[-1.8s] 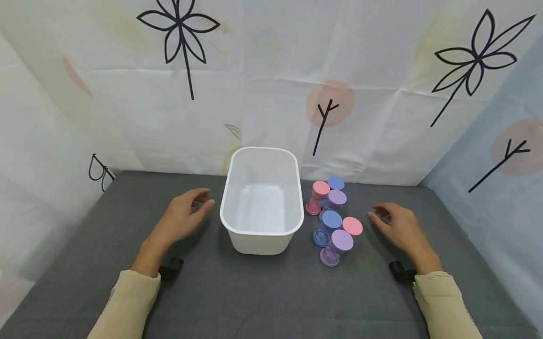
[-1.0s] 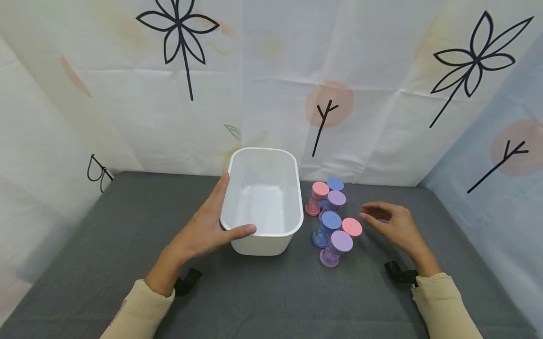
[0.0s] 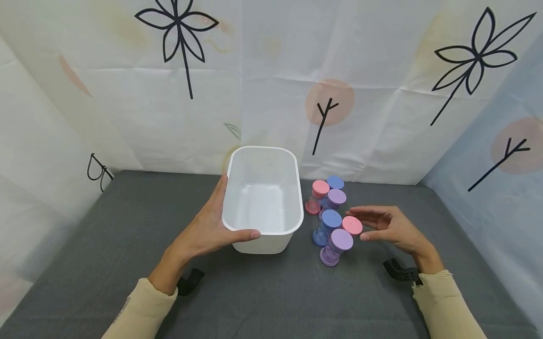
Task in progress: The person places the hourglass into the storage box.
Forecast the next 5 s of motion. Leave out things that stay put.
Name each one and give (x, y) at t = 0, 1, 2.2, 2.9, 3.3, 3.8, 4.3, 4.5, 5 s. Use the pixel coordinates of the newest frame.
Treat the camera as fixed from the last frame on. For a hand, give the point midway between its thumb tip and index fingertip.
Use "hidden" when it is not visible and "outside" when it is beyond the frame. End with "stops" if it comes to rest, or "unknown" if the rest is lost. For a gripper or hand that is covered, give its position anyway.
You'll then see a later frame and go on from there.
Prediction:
pink hourglass: (350, 229) (350, 228) (369, 216) (335, 169) (286, 153) (256, 151) (252, 163) (250, 166) (253, 177)
right hand: (357, 225) (350, 227) (375, 208) (340, 157) (284, 139) (252, 136) (245, 150) (244, 154) (243, 166)

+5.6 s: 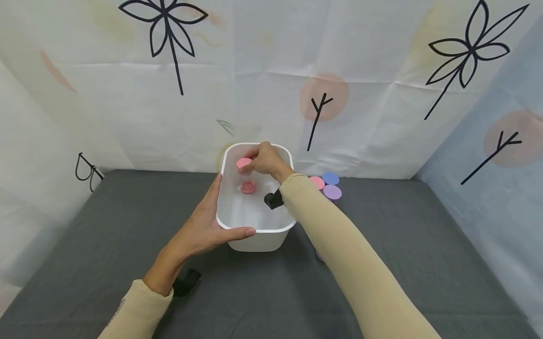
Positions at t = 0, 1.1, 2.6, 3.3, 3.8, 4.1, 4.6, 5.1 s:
right hand: (239, 166) (238, 160) (331, 199) (344, 217) (342, 233) (339, 238) (332, 242) (328, 246)

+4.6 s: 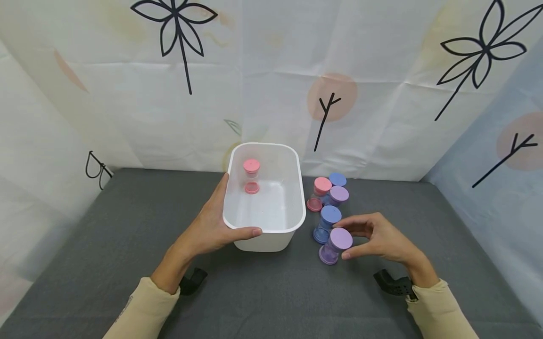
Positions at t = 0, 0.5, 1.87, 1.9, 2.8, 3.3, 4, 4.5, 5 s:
purple hourglass: (335, 247) (333, 250) (345, 227) (343, 225) (275, 154) (250, 160) (247, 167) (249, 177) (248, 182)
right hand: (339, 243) (336, 248) (350, 216) (348, 215) (274, 137) (243, 144) (238, 154) (237, 166) (236, 173)

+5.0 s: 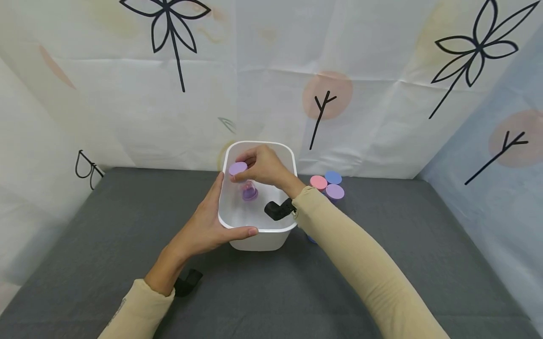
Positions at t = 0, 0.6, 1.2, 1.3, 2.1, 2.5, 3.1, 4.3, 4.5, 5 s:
blue hourglass: (311, 238) (311, 238) (311, 238) (311, 238) (311, 238) (311, 238) (311, 238) (311, 238) (311, 238) (321, 226)
right hand: (231, 172) (233, 179) (234, 180) (234, 180) (238, 169) (237, 163) (280, 172) (328, 209) (326, 213) (324, 220)

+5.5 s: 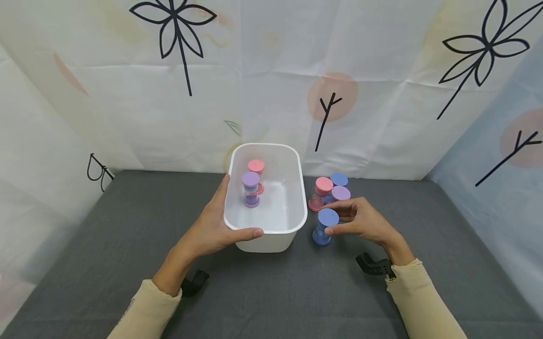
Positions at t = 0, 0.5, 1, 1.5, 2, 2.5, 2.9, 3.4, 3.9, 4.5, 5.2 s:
blue hourglass: (325, 227) (329, 220) (338, 204) (339, 201) (290, 187) (255, 185) (249, 191) (253, 199) (250, 202) (249, 203) (248, 207)
right hand: (325, 224) (331, 213) (346, 196) (345, 191) (296, 175) (250, 172) (240, 183) (240, 193) (239, 200) stops

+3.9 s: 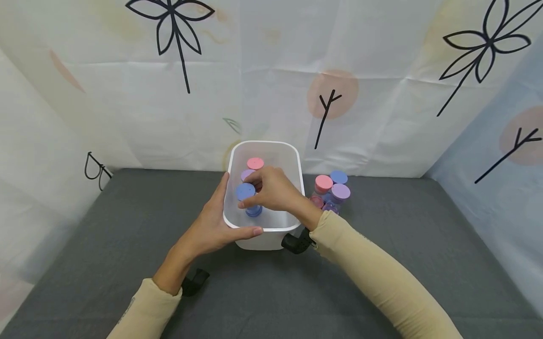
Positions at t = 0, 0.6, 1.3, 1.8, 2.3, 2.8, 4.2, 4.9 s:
right hand: (239, 198) (240, 198) (241, 197) (241, 195) (241, 192) (267, 176) (345, 184) (336, 196)

